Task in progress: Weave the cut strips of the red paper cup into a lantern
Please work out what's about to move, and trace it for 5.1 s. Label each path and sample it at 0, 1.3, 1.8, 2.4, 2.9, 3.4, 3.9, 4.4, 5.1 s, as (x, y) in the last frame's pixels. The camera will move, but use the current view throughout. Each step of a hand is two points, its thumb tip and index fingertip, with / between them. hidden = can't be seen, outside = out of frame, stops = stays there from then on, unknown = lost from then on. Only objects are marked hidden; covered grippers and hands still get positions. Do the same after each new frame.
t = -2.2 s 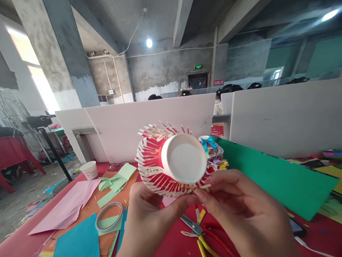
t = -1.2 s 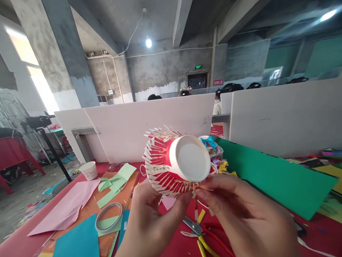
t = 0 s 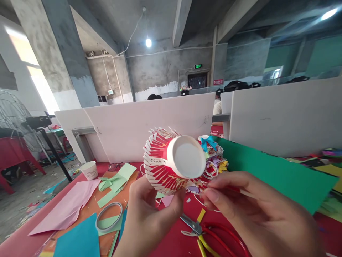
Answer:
red paper cup cut into strips: (176, 161) (176, 163) (173, 161) (176, 165) (175, 163) (184, 167) (179, 165) (178, 167) (186, 158)
left hand: (184, 187)/(187, 193) (195, 185)/(193, 193) (192, 194)/(187, 184) (196, 190)/(197, 183) (192, 186)/(193, 189) (200, 201)/(199, 190) (193, 185)/(194, 188) (196, 206)/(196, 196) (192, 197)/(189, 194)
right hand: (206, 185)/(206, 189) (200, 192)/(204, 192) (204, 190)/(207, 188) (203, 194)/(201, 199) (201, 203)/(193, 202) unknown

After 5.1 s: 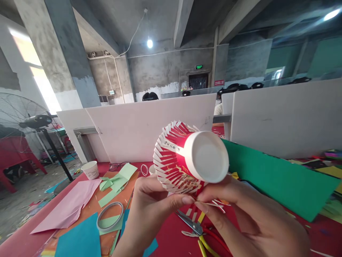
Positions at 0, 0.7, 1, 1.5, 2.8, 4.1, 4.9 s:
red paper cup cut into strips: (190, 158) (187, 162) (182, 161) (183, 159) (186, 159) (183, 160) (181, 158)
left hand: (196, 196)/(193, 193) (187, 174)/(187, 169) (199, 184)/(195, 179) (196, 182)/(192, 176) (200, 189)/(200, 185) (203, 189)/(201, 183) (200, 186)/(198, 178)
right hand: (205, 200)/(205, 208) (209, 197)/(211, 204) (207, 192)/(207, 195) (204, 194)/(208, 191) (208, 188)/(213, 178) (198, 185)/(211, 175) (198, 189)/(208, 185)

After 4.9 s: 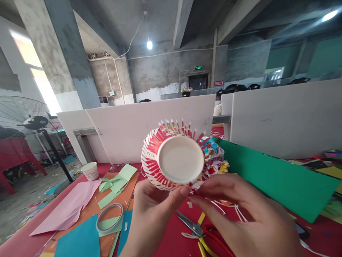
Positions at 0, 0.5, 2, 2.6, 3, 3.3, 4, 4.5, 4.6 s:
red paper cup cut into strips: (175, 158) (179, 165) (176, 162) (170, 165) (174, 165) (176, 167) (175, 166) (177, 164) (176, 163)
left hand: (194, 188)/(191, 179) (191, 187)/(194, 176) (190, 185)/(188, 186) (185, 186)/(184, 188) (187, 186)/(188, 181) (191, 185)/(191, 177) (187, 178)/(188, 174) (192, 182)/(194, 181) (194, 185)/(194, 182)
right hand: (192, 190)/(202, 187) (191, 188)/(205, 174) (201, 192)/(207, 195) (194, 182)/(195, 185) (201, 190)/(197, 194) (206, 194)/(201, 196) (194, 198)/(190, 199) (197, 197)/(200, 203) (197, 192)/(200, 198)

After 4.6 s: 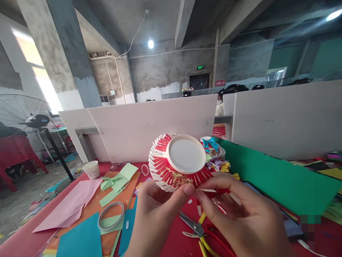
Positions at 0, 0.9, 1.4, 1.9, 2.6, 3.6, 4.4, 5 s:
red paper cup cut into strips: (180, 162) (158, 146) (163, 150) (161, 154) (159, 153) (163, 151) (158, 149) (163, 154)
left hand: (197, 184)/(197, 181) (173, 178)/(168, 170) (175, 183)/(170, 166) (175, 177)/(172, 170) (175, 174)/(170, 167) (178, 174)/(174, 166) (165, 167)/(163, 164) (176, 166)/(174, 172)
right hand: (199, 190)/(202, 196) (175, 171)/(175, 172) (181, 173)/(181, 177) (176, 178)/(185, 174) (184, 173)/(183, 177) (182, 173)/(184, 172) (183, 171)/(187, 169) (182, 185)/(179, 184)

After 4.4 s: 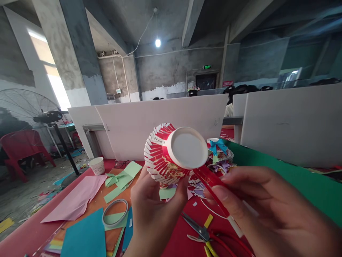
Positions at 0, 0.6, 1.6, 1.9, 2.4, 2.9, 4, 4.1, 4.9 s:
red paper cup cut into strips: (177, 153) (188, 161) (183, 159) (182, 159) (190, 157) (190, 158) (187, 152) (187, 152) (184, 154)
left hand: (186, 175)/(184, 172) (206, 178)/(208, 188) (194, 192)/(193, 186) (197, 199)/(192, 187) (194, 192)/(190, 190) (199, 184)/(200, 178) (198, 192)/(198, 179) (195, 187)/(196, 176) (196, 190)/(199, 185)
right hand: (212, 184)/(219, 182) (210, 200)/(212, 202) (210, 184)/(212, 187) (204, 179)/(204, 177) (206, 188)/(210, 189) (200, 192)/(205, 191) (205, 194)/(208, 191) (206, 193)/(210, 189) (200, 193)/(204, 192)

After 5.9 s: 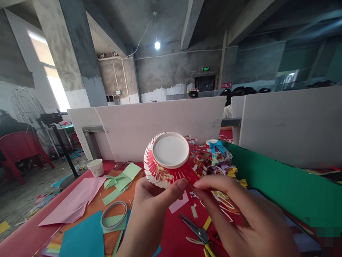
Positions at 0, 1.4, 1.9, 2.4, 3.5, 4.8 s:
red paper cup cut into strips: (170, 161) (175, 155) (171, 156) (172, 157) (167, 161) (168, 161)
left hand: (188, 176)/(187, 178) (190, 184)/(186, 178) (181, 177)/(181, 174) (182, 176)/(182, 174) (181, 179)/(182, 179) (192, 177)/(186, 175)
right hand: (203, 188)/(197, 189) (192, 182)/(192, 179) unknown

